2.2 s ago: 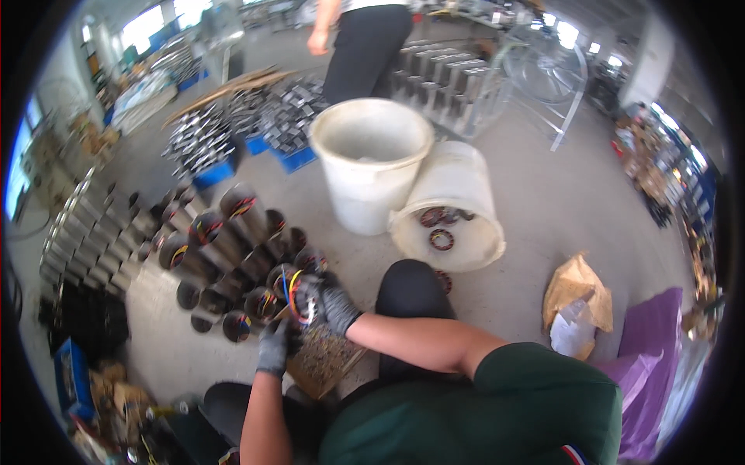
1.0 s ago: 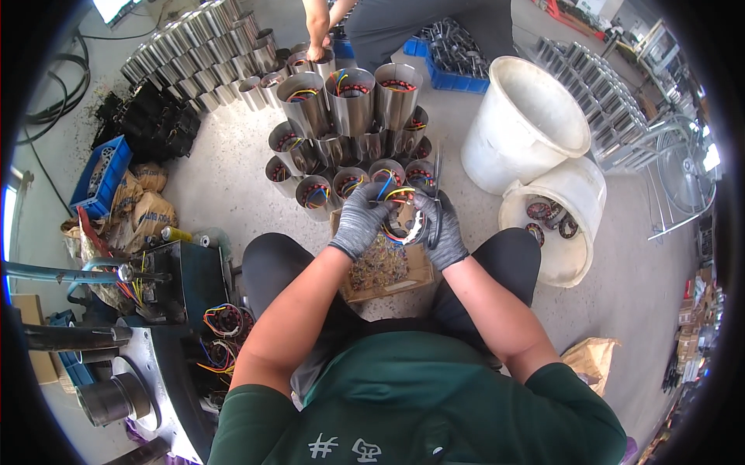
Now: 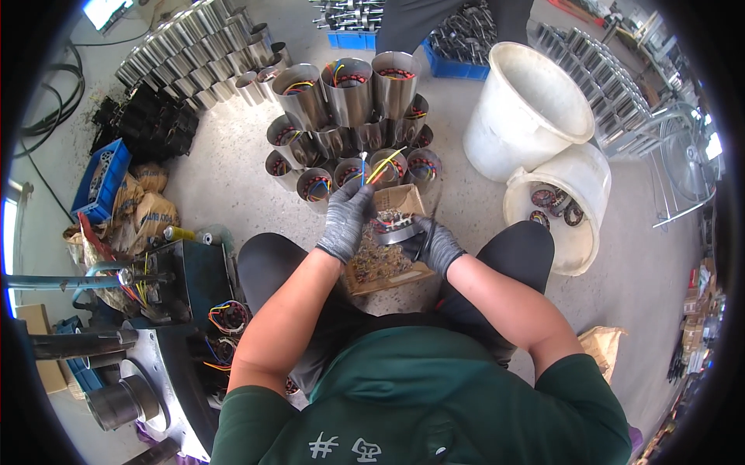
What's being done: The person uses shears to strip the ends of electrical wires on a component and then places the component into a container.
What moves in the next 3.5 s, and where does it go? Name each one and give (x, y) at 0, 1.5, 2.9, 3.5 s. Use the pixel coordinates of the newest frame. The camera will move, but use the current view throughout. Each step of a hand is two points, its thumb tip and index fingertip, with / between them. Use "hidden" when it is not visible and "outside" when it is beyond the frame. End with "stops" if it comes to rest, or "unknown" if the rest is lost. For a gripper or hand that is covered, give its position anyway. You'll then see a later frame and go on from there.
black-handled shears: (430, 228) (412, 233) (399, 237) (414, 229)
ring-shaped stator with colored wires: (396, 229) (366, 241) (369, 247) (354, 251)
left hand: (371, 187)/(378, 187) (371, 216)/(372, 211) (376, 231)/(377, 221) (359, 203)/(357, 198)
right hand: (415, 216)/(408, 220) (401, 237)/(397, 225) (388, 243)/(386, 243) (412, 219)/(409, 229)

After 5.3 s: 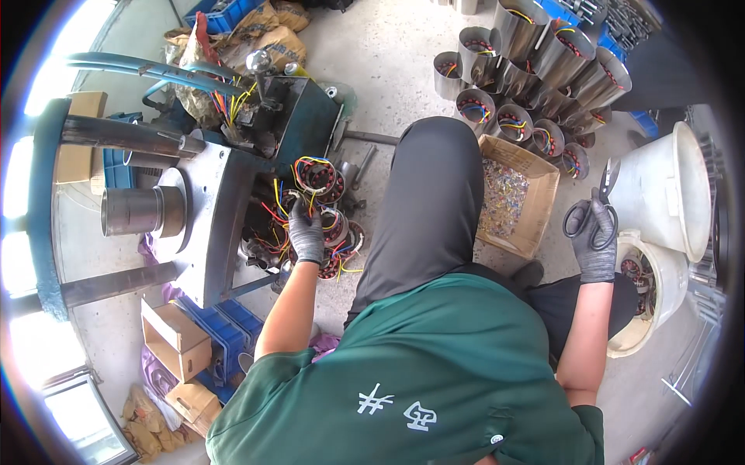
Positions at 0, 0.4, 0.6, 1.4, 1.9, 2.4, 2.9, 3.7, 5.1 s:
black-handled shears: (597, 209) (639, 207) (664, 230) (579, 293) (547, 309) (545, 305) (551, 281) (551, 286) (585, 163)
ring-shaped stator with colored wires: (302, 212) (350, 176) hidden hidden hidden hidden hidden hidden hidden
ring-shaped stator with colored wires: hidden hidden hidden (615, 354) (615, 354) (615, 354) (605, 354) (595, 362) (642, 232)
left hand: (319, 211)/(306, 199) (328, 125)/(328, 121) (457, 59)/(469, 62) (529, 186)/(527, 182) (517, 176)/(522, 174) (517, 173)/(521, 169) (505, 165)/(508, 162) (510, 159)/(508, 156) (515, 182)/(523, 171)
right hand: (597, 201)/(593, 189) (627, 214)/(636, 196) (647, 238)/(667, 231) (558, 307)/(558, 309) (541, 318)/(543, 319) (536, 317)/(536, 317) (544, 295)/(549, 290) (540, 296)/(546, 295) (569, 178)/(563, 177)

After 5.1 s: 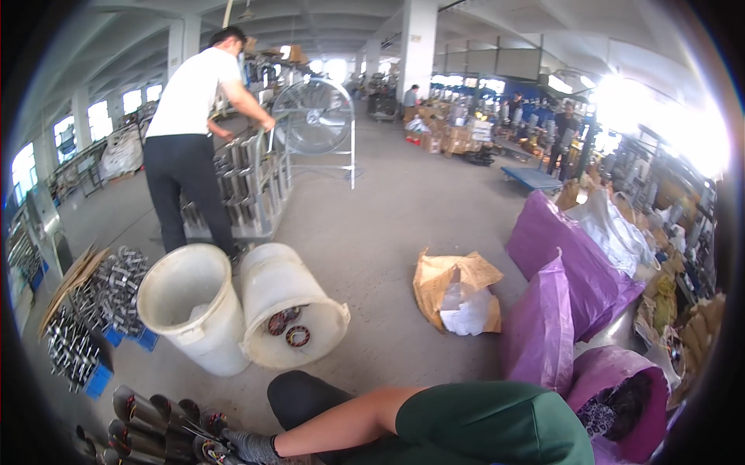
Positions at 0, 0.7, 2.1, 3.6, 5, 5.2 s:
black-handled shears: (207, 435) (241, 391) (229, 408) (240, 406) (233, 445) (230, 450)
ring-shaped stator with colored wires: (213, 450) hidden (247, 434) (247, 435) outside outside
left hand: outside/(244, 462) (260, 432)/(249, 423) (251, 447)/(246, 443) (244, 452)/(238, 446) outside outside
right hand: (225, 448)/(227, 451) (255, 412)/(257, 409) (236, 420)/(233, 421) (232, 419)/(236, 414) (239, 462)/(226, 447) outside/(217, 446)

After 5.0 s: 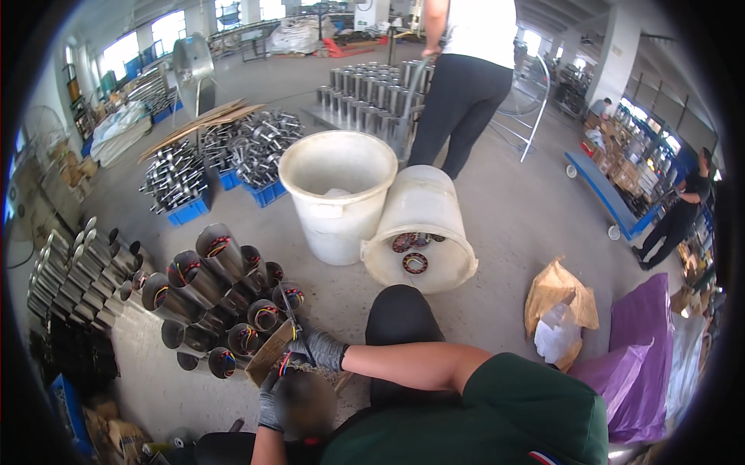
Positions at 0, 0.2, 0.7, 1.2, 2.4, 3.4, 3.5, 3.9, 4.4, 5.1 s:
black-handled shears: (296, 328) (289, 331) (278, 318) (298, 322) (300, 345) (271, 348) (277, 341) (270, 342) (285, 351) (303, 366)
ring-shaped stator with colored wires: (303, 374) (295, 374) (286, 370) hidden (268, 378) (286, 385) (292, 380) (282, 375) (276, 389) (266, 389)
left hand: (280, 376)/(291, 375) (279, 377)/(283, 374) (269, 371)/(269, 365) (262, 372)/(264, 373) (257, 368)/(259, 365) (288, 383)/(288, 382) (283, 382)/(283, 382) (258, 374)/(260, 375) (253, 378)/(255, 380) (253, 371)/(255, 370)
right hand: (289, 346)/(287, 327) (285, 349)/(279, 322) (280, 344)/(274, 323) (292, 345)/(288, 327) (292, 350)/(294, 342) (274, 362)/(272, 349) (278, 359)/(276, 346) (277, 361)/(272, 351) (282, 356)/(280, 355) (294, 371)/(296, 371)

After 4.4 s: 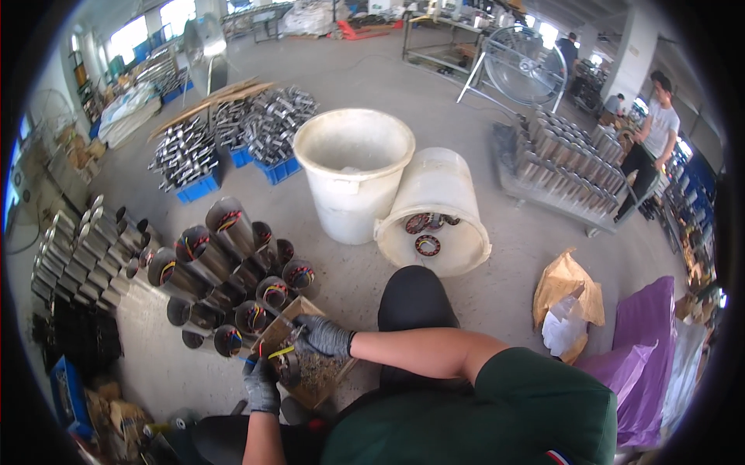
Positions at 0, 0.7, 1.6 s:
black-handled shears: (296, 329) (314, 345) (309, 343)
left hand: (261, 356)/(263, 358) (262, 349)/(264, 347) (274, 349)/(275, 343)
right hand: (293, 334)/(290, 333) (305, 350)/(306, 349) (306, 354)/(306, 353)

